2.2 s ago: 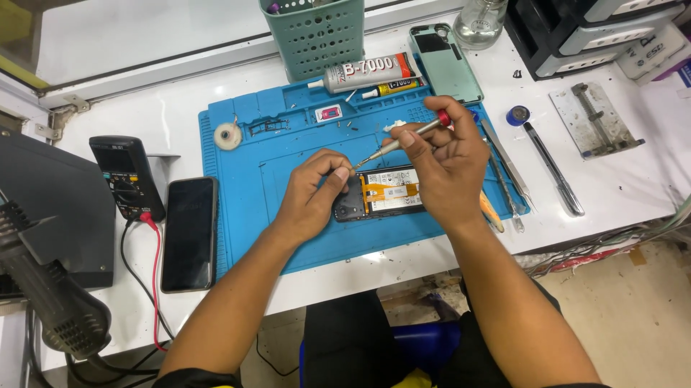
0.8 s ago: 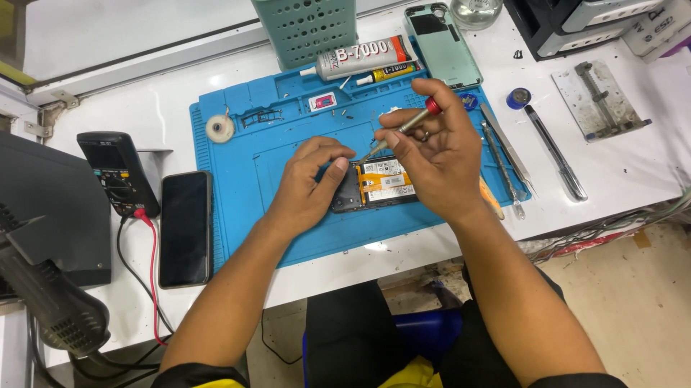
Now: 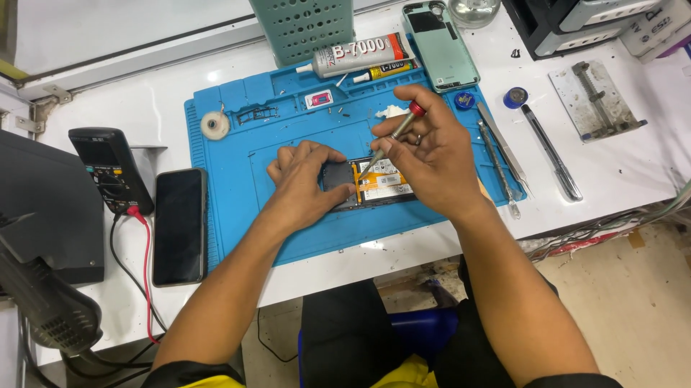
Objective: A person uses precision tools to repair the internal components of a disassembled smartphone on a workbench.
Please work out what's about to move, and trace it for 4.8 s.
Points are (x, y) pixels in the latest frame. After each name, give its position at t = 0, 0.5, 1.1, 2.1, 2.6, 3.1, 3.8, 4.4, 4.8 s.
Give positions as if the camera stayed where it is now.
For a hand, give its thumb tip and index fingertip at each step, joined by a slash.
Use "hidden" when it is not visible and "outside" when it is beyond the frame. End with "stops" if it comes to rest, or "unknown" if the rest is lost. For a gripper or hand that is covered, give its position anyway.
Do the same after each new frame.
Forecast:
red-capped precision screwdriver: (391, 138) (379, 146) (369, 150) (369, 150) (369, 150) (360, 154) (355, 157) (362, 150) (362, 152)
left hand: (351, 191)/(342, 165) (342, 179)/(344, 163) (325, 169)/(343, 163) (305, 158)/(325, 139) (309, 158)/(328, 140) (312, 160)/(330, 142) (313, 159)/(330, 141) (315, 161)/(333, 143) (320, 162)/(337, 144)
right hand: (386, 144)/(398, 91) (374, 152)/(376, 107) (365, 161)/(357, 119) (346, 160)/(355, 126) (346, 159)/(353, 129) (339, 169)/(347, 132) (350, 170)/(338, 131) (355, 166)/(351, 126) (355, 166)/(354, 128)

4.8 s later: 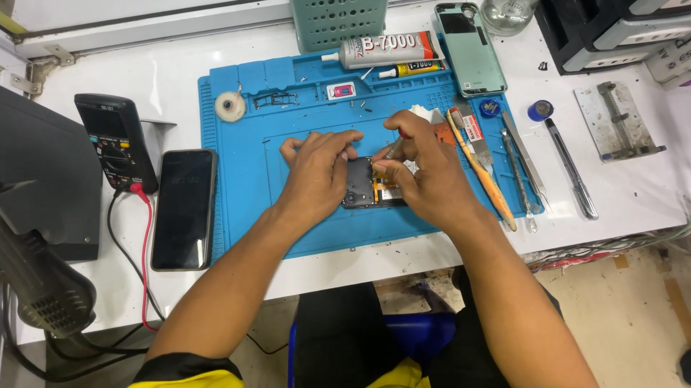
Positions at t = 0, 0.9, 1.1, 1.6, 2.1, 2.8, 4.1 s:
red-capped precision screwdriver: (390, 150) (388, 152) (388, 152) (389, 151) (414, 138) (422, 133) (426, 134)
left hand: (340, 155)/(360, 139) (368, 182)/(371, 178) (369, 181)/(371, 179) (359, 165)/(365, 168) (356, 150)/(363, 164) (356, 150)/(370, 170) (357, 144)/(368, 155)
right hand: (380, 163)/(386, 123) (377, 164)/(383, 124) (377, 164)/(384, 124) (381, 165)/(381, 120) (398, 150)/(425, 108) (407, 138)/(450, 96) (409, 138)/(452, 102)

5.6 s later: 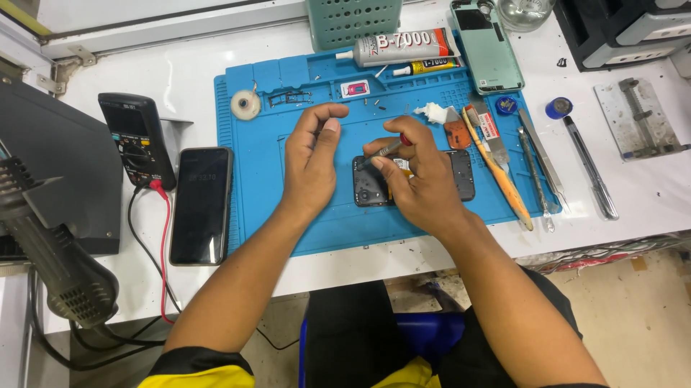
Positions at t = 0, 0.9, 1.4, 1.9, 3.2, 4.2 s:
red-capped precision screwdriver: (387, 151) (375, 143) (374, 141) (365, 143) (388, 139) (359, 144)
left hand: (329, 119)/(347, 108) (314, 118)/(321, 101) (291, 115)/(302, 97) (290, 117)/(306, 101) (304, 119)/(316, 104) (307, 121)/(321, 106)
right hand: (379, 160)/(386, 127) (366, 154)/(362, 120) (358, 146)/(365, 117) (348, 152)/(354, 115) (386, 144)/(385, 110) (357, 155)/(351, 118)

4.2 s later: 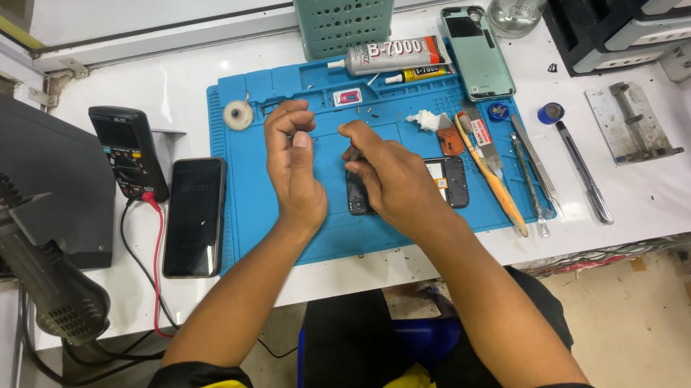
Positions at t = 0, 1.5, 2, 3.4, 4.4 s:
left hand: (298, 134)/(313, 117) (306, 140)/(323, 123) (309, 140)/(326, 123) (311, 139)/(328, 124) (331, 136)/(346, 126)

